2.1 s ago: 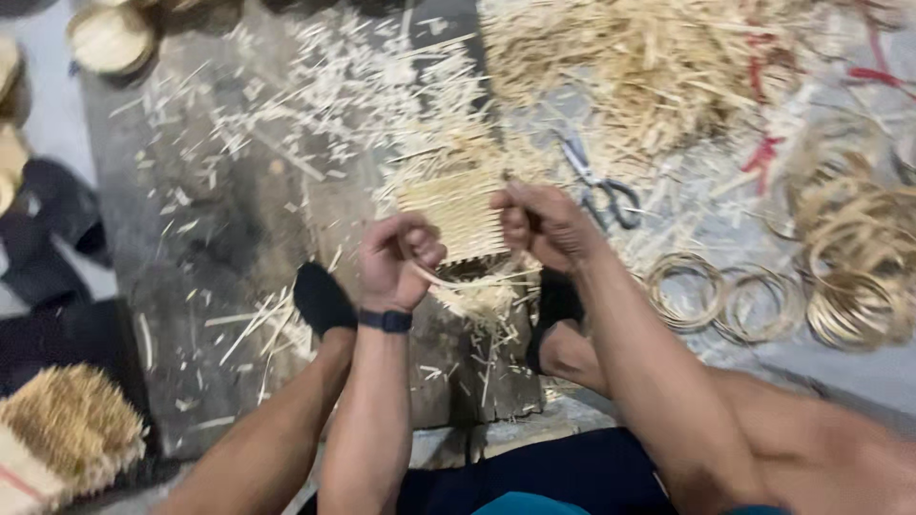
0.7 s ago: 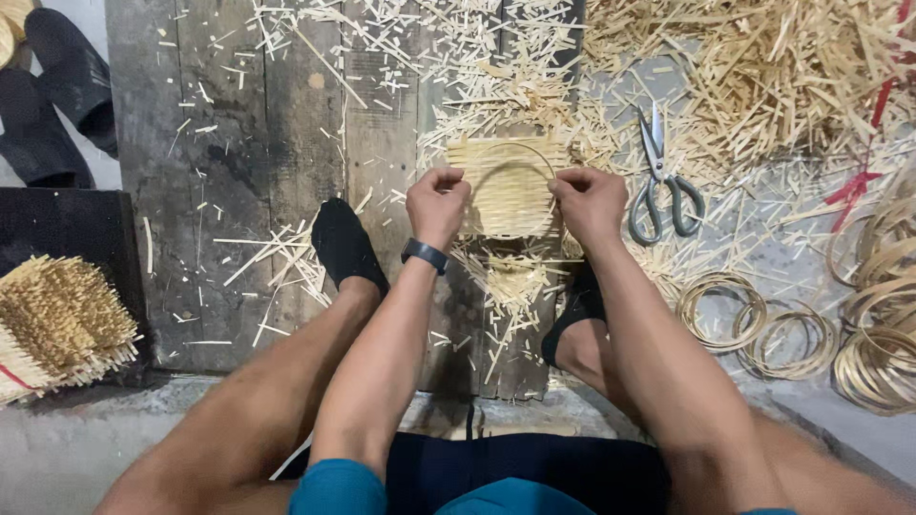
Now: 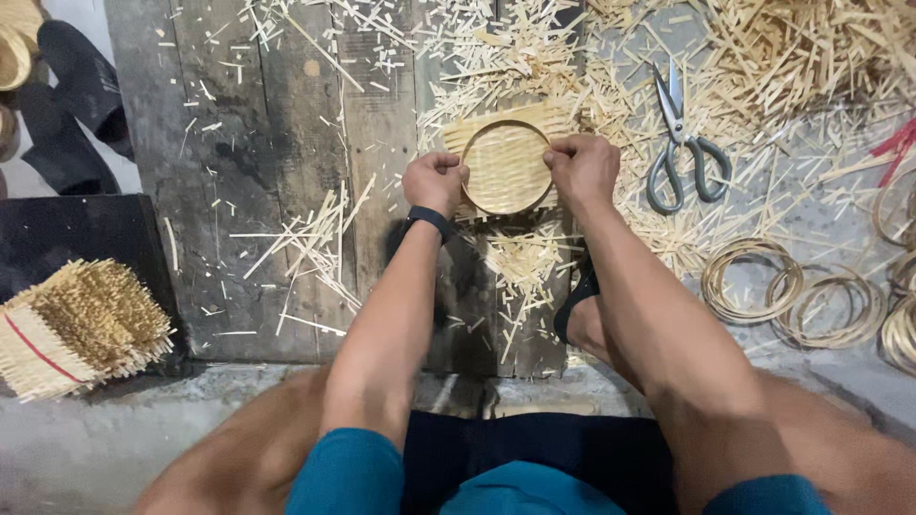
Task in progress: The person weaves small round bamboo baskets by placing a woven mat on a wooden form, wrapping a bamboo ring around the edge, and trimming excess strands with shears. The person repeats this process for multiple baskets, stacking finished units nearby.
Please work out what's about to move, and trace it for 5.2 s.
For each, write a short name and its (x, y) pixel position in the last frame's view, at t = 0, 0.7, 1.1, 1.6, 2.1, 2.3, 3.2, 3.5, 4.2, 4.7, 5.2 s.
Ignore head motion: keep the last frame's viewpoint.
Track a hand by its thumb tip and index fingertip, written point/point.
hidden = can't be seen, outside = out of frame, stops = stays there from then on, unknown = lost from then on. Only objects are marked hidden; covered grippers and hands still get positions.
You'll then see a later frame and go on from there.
thin bamboo ring: (505, 167) (507, 169) (497, 175) (519, 178) (513, 180) (502, 187) (514, 192) (518, 194) (537, 183) stops
woven bamboo mat: (508, 162) (508, 162) (497, 169) (517, 177) (510, 180) (499, 187) (548, 192) hidden hidden hidden hidden
metal shears: (680, 140) (680, 140) (680, 140) (680, 140) (680, 140) (680, 140) (680, 140) (670, 169) (664, 219) (623, 189) (637, 184)
round wooden form with block: hidden hidden hidden hidden hidden hidden hidden (519, 196) (539, 185) stops
left hand: (463, 168)/(453, 162) (464, 172)/(456, 166) (478, 141)/(474, 133) (505, 133)/(502, 133) (500, 133)/(492, 141) (490, 137)/(488, 141) (531, 207)/(526, 189) (521, 245)/(518, 220) (535, 216)/(560, 176) (552, 213)/(542, 162) (557, 209)/(528, 157)
right hand: (549, 153)/(555, 144) (551, 162)/(555, 152) (506, 202)/(512, 216) (505, 220)/(509, 238) (530, 144)/(541, 157) (522, 143)/(532, 150) (764, 213)/(773, 207) (655, 229)/(678, 209) (645, 235)/(669, 231) (638, 200)/(661, 190) (645, 199)/(671, 188)

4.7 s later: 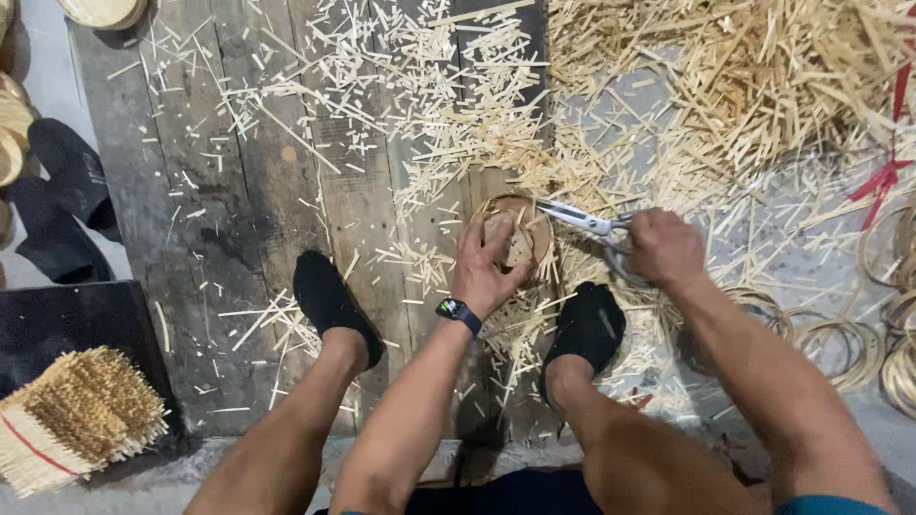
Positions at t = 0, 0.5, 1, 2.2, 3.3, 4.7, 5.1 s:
thin bamboo ring: (511, 237) (506, 238) (509, 241) (507, 243) (519, 253) (525, 253) (520, 245)
metal shears: (601, 229) (617, 223) (593, 226) (585, 222) (583, 225) (661, 194) (661, 194)
round wooden form with block: (511, 239) (508, 239) (514, 242) (509, 243) (523, 256) (527, 250) (521, 247)
left hand: (524, 265)/(508, 218) (526, 263)/(492, 217) (511, 267)/(515, 228) (533, 269)/(521, 224) (513, 286)/(538, 243) (484, 254)/(497, 254) (492, 265)/(496, 275)
right hand: (613, 242)/(636, 231) (621, 241)/(647, 227) (601, 248)/(631, 225) (601, 241)/(623, 222) (601, 238)/(627, 230) (561, 259)/(556, 269) (557, 254)/(561, 265)

